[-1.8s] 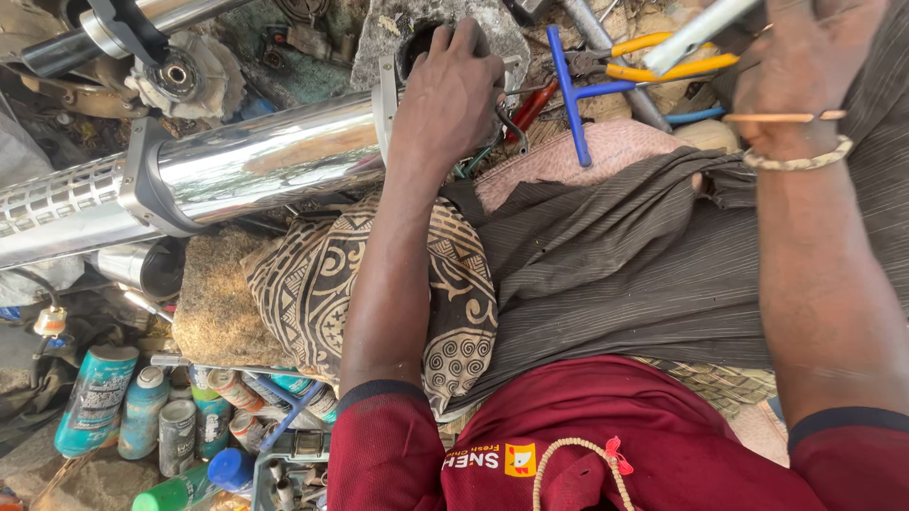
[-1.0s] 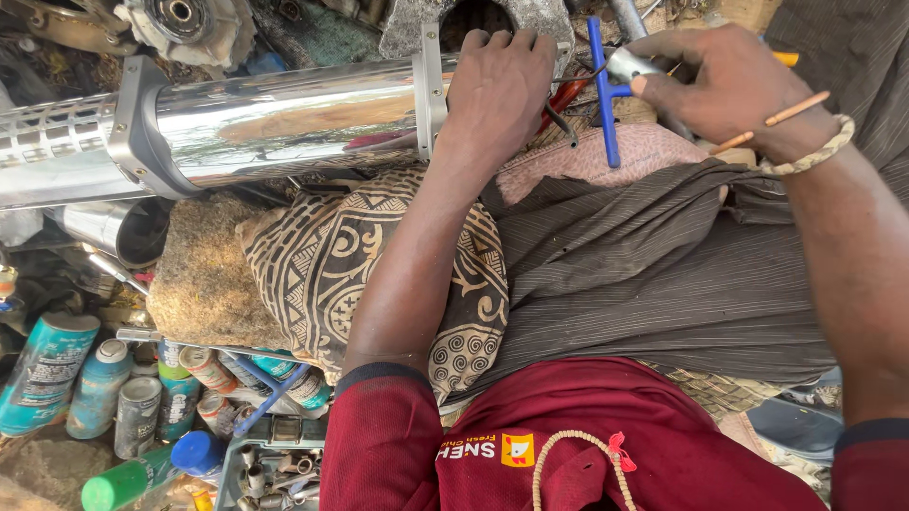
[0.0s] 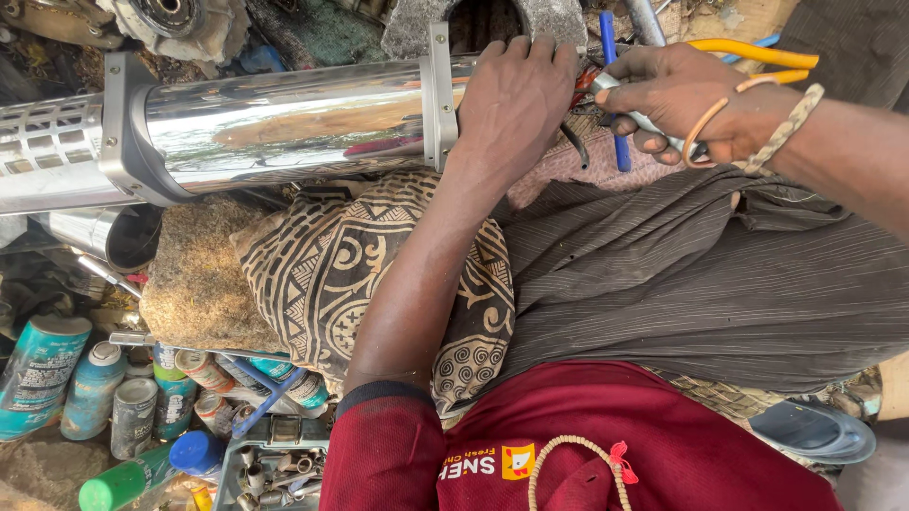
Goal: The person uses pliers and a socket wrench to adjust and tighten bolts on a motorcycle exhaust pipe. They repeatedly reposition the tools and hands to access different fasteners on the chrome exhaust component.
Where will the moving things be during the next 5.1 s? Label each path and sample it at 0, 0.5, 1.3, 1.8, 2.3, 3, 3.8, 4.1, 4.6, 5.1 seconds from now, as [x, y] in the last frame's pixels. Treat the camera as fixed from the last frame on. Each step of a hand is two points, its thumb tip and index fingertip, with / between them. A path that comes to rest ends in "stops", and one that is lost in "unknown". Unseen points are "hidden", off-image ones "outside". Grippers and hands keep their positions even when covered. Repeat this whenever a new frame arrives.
silver tubular socket wrench: [646, 119] [603, 103] [611, 148] [732, 76] [729, 64] [840, 143] [824, 113] [651, 159] [615, 113] [525, 228]
yellow-handled pliers: [739, 61] [739, 61] [739, 61] [739, 61] [739, 61] [739, 61] [636, 112] [449, 104] [463, 103] outside
blue T-handle wrench: [615, 88] [615, 88] [615, 88] [615, 88] [615, 88] [615, 88] [637, 77] [613, 70] [634, 64] [484, 185]
chrome motorcycle exhaust pipe: [241, 132] [225, 129] [193, 118] [188, 107] stops
left hand: [546, 85]/[550, 65] [533, 92]/[545, 68] [501, 73]/[487, 63] [652, 229]/[652, 219] [562, 127]/[560, 121] [735, 179]/[772, 155] [650, 111]/[653, 79] [392, 90]/[350, 41] [409, 56]/[437, 22] outside
right hand: [605, 101]/[604, 86] [582, 93]/[595, 82] [594, 119]/[617, 84] [716, 88]/[750, 63] [700, 84]/[734, 66] [822, 111]/[814, 114] [821, 72]/[825, 74] [625, 172]/[630, 156] [582, 133]/[633, 109] [628, 96]/[656, 84]

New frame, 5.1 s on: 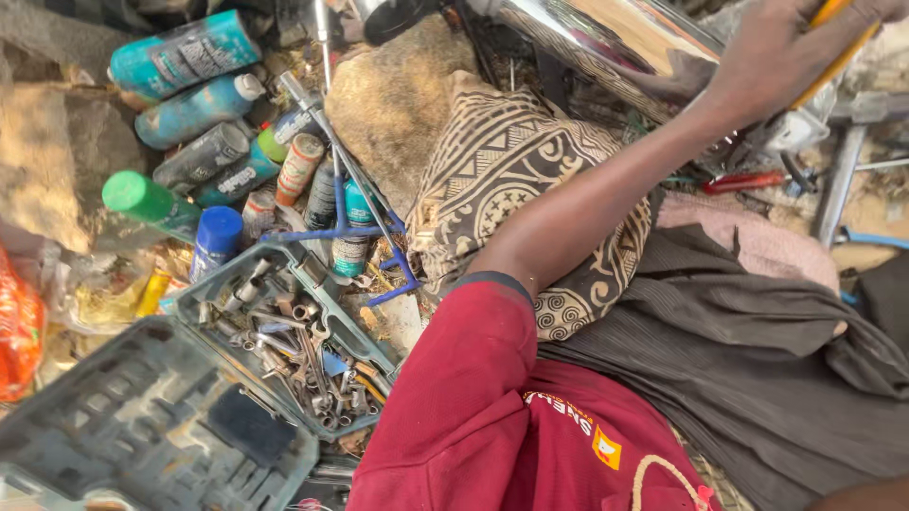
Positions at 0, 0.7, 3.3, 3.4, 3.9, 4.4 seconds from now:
silver tubular socket wrench: [701, 247] [472, 272] [838, 228] [848, 233] [837, 202] [839, 213]
yellow-handled pliers: [824, 64] [885, 64] hidden [830, 76] [883, 57] [893, 56]
blue T-handle wrench: [625, 220] [359, 199] stops
left hand: [863, 13]/[854, 4] [895, 35]/[889, 4] unknown
right hand: [873, 205]/[885, 218] [419, 283]/[414, 225] [817, 205]/[824, 181] [825, 209]/[832, 180] [811, 176]/[813, 172] [820, 177]/[820, 175]

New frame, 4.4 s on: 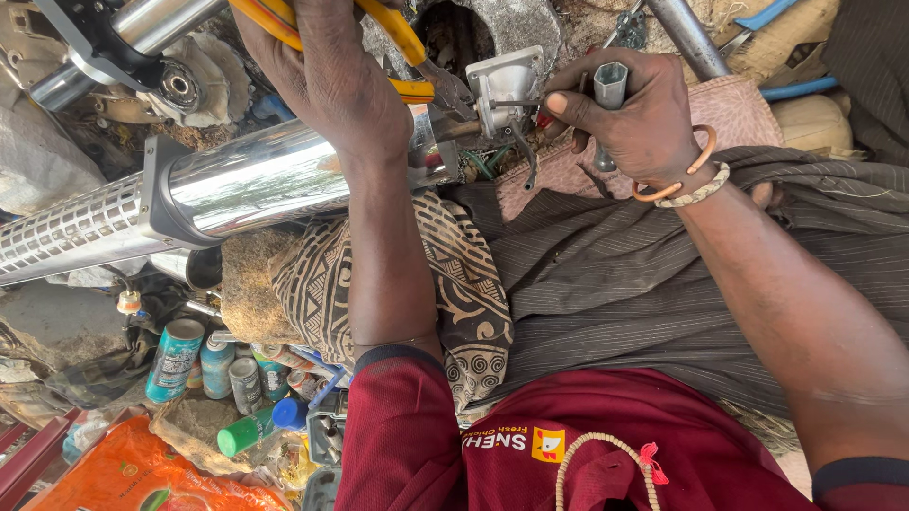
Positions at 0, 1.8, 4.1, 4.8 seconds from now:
silver tubular socket wrench: [608, 112] [547, 71] [599, 21] [599, 21]
yellow-handled pliers: [398, 57] hidden [443, 76] hidden
right hand: [551, 101]/[553, 92] [558, 71]/[581, 48] [547, 132]/[541, 120] [561, 73]/[555, 82]

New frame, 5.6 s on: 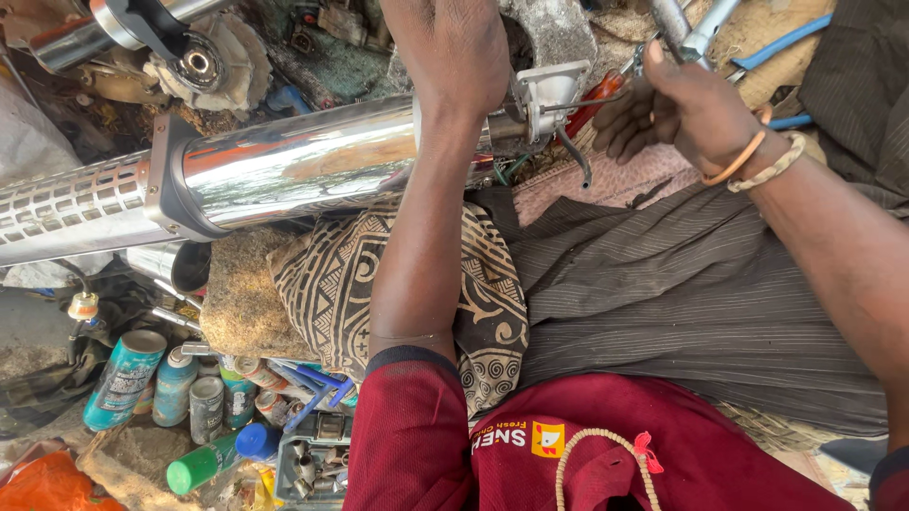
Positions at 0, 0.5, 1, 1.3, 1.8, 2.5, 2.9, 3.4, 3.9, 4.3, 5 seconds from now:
yellow-handled pliers: hidden hidden [448, 7] [469, 11] [467, 10] [465, 8] outside [474, 2] [496, 5] [514, 8] [481, 55]
thin dark hex key: [575, 105] [578, 104] [571, 106] [575, 104] [580, 106] [578, 113] [565, 106] [568, 109] [580, 107] [594, 121] [617, 83]
right hand: [626, 93]/[603, 118] [615, 109]/[612, 124] [621, 78]/[599, 121] [608, 81]/[603, 98] [618, 98]/[615, 98] [614, 113]/[604, 106] [621, 84]/[600, 104] [606, 107]/[605, 101] [613, 119]/[592, 126] [614, 141]/[596, 146] [633, 110]/[602, 113]

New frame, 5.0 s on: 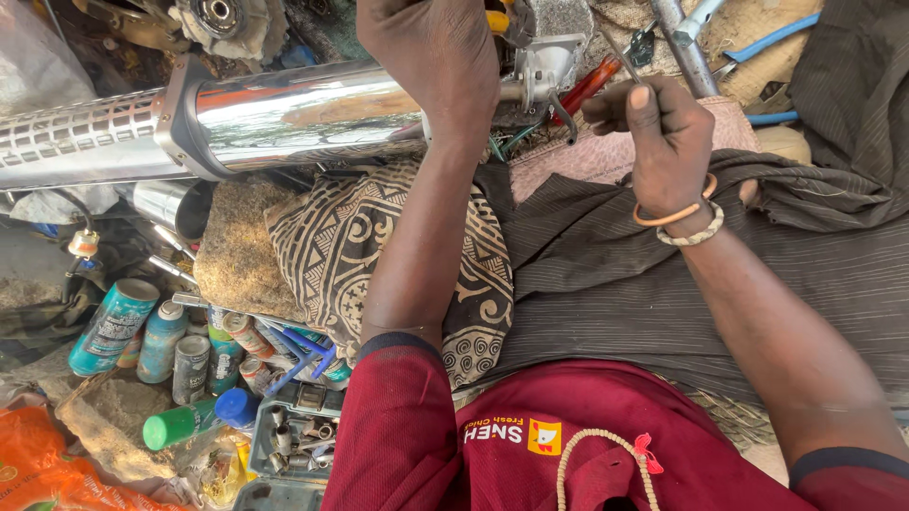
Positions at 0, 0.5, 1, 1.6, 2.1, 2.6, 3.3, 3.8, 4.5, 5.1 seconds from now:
yellow-handled pliers: [497, 20] [502, 28] [489, 46] [493, 46] hidden hidden outside outside outside outside
thin dark hex key: [622, 60] [575, 45] [570, 46] [564, 45] [571, 52] [592, 43] [618, 32] [608, 62] [583, 76] [585, 74]
left hand: outside outside/[497, 23] [467, 5]/[484, 48] outside/[465, 46] unknown
right hand: [636, 86]/[607, 94] [594, 66]/[570, 88] [592, 72]/[571, 97] [588, 77]/[568, 99] [596, 82]/[574, 102] [587, 77]/[574, 104] [618, 73]/[625, 53] [635, 60]/[652, 37] [608, 69]/[617, 44] [623, 87]/[612, 65]

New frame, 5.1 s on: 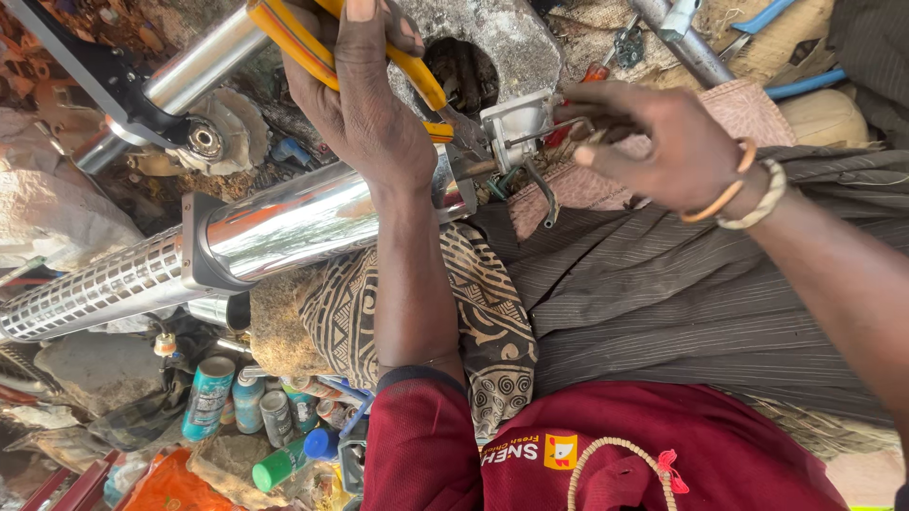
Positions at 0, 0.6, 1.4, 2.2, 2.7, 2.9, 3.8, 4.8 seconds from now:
yellow-handled pliers: [405, 88] [408, 94] [415, 85] [413, 80] [388, 66] [370, 104] hidden [189, 310]
thin dark hex key: [544, 131] [546, 136] [545, 130] [547, 136] [567, 109] [625, 98] [630, 206] hidden
left hand: [359, 11]/[372, 6] [366, 18]/[387, 22] [377, 28]/[399, 28] [386, 9]/[401, 20] [404, 20]/[408, 34] [332, 44]/[350, 44] unknown
right hand: [589, 139]/[573, 112] [587, 134]/[580, 94] [588, 121]/[574, 96] [592, 121]/[566, 114] [583, 118]/[577, 104] [561, 130]/[571, 115] [648, 196]/[623, 184] [405, 213]/[376, 190]

